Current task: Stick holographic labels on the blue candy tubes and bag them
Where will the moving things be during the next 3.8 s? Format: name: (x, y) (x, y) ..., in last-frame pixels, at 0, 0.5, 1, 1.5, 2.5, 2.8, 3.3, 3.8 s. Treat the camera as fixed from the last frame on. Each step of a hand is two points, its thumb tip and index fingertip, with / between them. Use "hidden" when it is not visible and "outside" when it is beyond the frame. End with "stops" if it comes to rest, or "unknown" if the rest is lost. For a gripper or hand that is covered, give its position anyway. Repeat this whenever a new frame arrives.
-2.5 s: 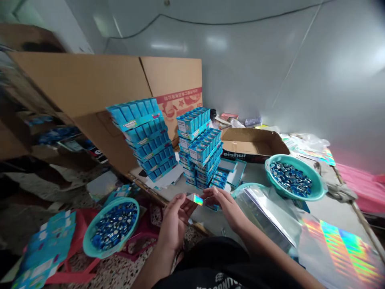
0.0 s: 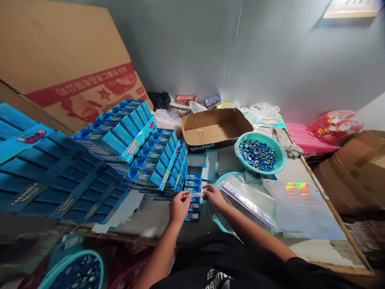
small holographic label: (196, 194) (193, 204) (186, 221) (179, 241) (195, 196) (195, 192) (195, 196) (195, 196)
left hand: (192, 193)/(190, 193) (181, 202)/(182, 193) (172, 258)/(173, 224) (174, 258)/(177, 226) (195, 198)/(196, 197) (194, 195)/(195, 195) (191, 195)/(192, 198) (192, 196)/(189, 194)
right hand: (201, 190)/(203, 188) (213, 191)/(205, 192) unknown

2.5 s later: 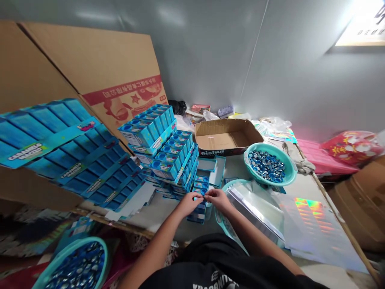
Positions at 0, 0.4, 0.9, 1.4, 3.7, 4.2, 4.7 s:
long holographic label sheet: (254, 214) (254, 214) (254, 214) (254, 214) (205, 245) (196, 249) (192, 260)
left hand: (203, 197)/(204, 198) (202, 195)/(202, 196) (199, 196)/(199, 199) (200, 197)/(197, 195) (201, 248)/(203, 236) (179, 263)/(180, 248) (177, 272)/(181, 252)
right hand: (203, 197)/(204, 196) (203, 194)/(204, 192) (206, 196)/(206, 195) (208, 199)/(207, 195) (212, 236)/(204, 238) (205, 237)/(201, 237) (197, 248)/(192, 244)

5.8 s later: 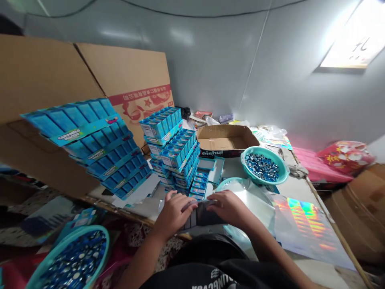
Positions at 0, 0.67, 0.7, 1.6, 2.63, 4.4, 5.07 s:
long holographic label sheet: (196, 213) (193, 212) (192, 213) (188, 216) (187, 224) hidden (241, 194)
left hand: (196, 205)/(198, 202) (199, 219)/(203, 207) (199, 219)/(202, 206) (191, 224)/(188, 209) (190, 228)/(193, 218) unknown
right hand: (209, 206)/(205, 204) (211, 211)/(205, 212) (211, 212)/(205, 214) (200, 220)/(197, 225) (201, 226)/(193, 230) unknown

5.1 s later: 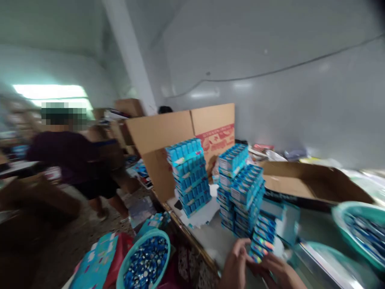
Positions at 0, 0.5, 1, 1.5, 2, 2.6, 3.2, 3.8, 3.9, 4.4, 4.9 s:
long holographic label sheet: (328, 269) (328, 269) (328, 269) (328, 269) (328, 269) (328, 269) (328, 269) (329, 278) (329, 277) (302, 260) (292, 249)
small holographic label: (255, 258) (288, 272) (279, 252) (272, 234) (275, 233) (271, 235) (271, 236) hidden hidden hidden hidden
left hand: (243, 248)/(246, 239) (288, 277)/outside (277, 246)/(275, 259) (268, 229)/(268, 236) (269, 224)/(269, 232) (265, 229)/(264, 226) (266, 230)/(267, 232) (267, 254)/(269, 253) (272, 258)/(273, 255) (314, 263)/(332, 258) (310, 260)/(326, 261)

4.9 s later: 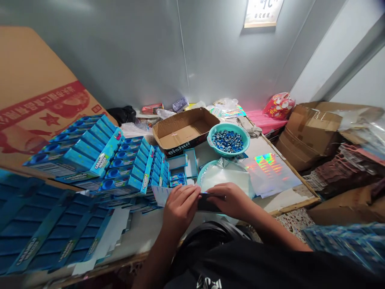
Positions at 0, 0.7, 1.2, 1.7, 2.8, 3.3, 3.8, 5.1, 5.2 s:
long holographic label sheet: (188, 199) (208, 177) (228, 181) (228, 181) (228, 181) (228, 181) (228, 181) (195, 193) (192, 195)
small holographic label: hidden (199, 200) (190, 193) (187, 195) (182, 180) (180, 182) hidden hidden hidden
left hand: (197, 198)/(204, 191) (199, 202)/(199, 202) (191, 197)/(185, 182) (191, 201)/(183, 185) (177, 179)/(181, 181) (174, 183)/(171, 173) (179, 189)/(182, 183) (194, 192)/(200, 181) (199, 194)/(205, 185)
right hand: (209, 200)/(202, 199) (226, 179)/(225, 179) (207, 192)/(204, 186) (189, 199)/(188, 193) (186, 178)/(188, 176) (183, 180)/(184, 181) (216, 173)/(212, 170) (211, 191)/(210, 192) (206, 193)/(206, 194)

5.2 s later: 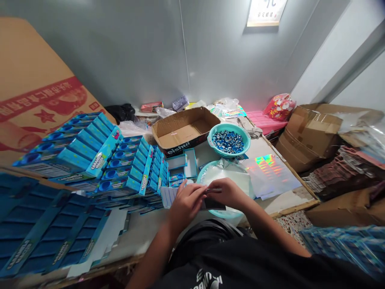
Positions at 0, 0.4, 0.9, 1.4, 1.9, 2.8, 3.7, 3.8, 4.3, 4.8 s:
long holographic label sheet: (192, 197) (188, 204) (190, 203) (222, 183) (226, 184) stops
small holographic label: hidden hidden hidden (187, 195) (191, 197) (189, 194) (187, 195) (188, 192) (186, 179) (186, 168)
left hand: (200, 196)/(206, 187) (194, 197)/(202, 190) (200, 207)/(205, 200) (184, 194)/(179, 192) (173, 194)/(182, 185) (176, 196)/(175, 189) (185, 191)/(186, 189) (190, 194)/(189, 190) (182, 180)/(185, 184) (181, 167)/(181, 173)
right hand: (207, 195)/(206, 196) (203, 195)/(199, 192) (204, 190)/(201, 188) (237, 182)/(237, 180) (195, 202)/(190, 188) (191, 199)/(194, 198) (190, 194)/(189, 197) (191, 190)/(190, 191) (189, 179)/(191, 179) (189, 164)/(189, 167)

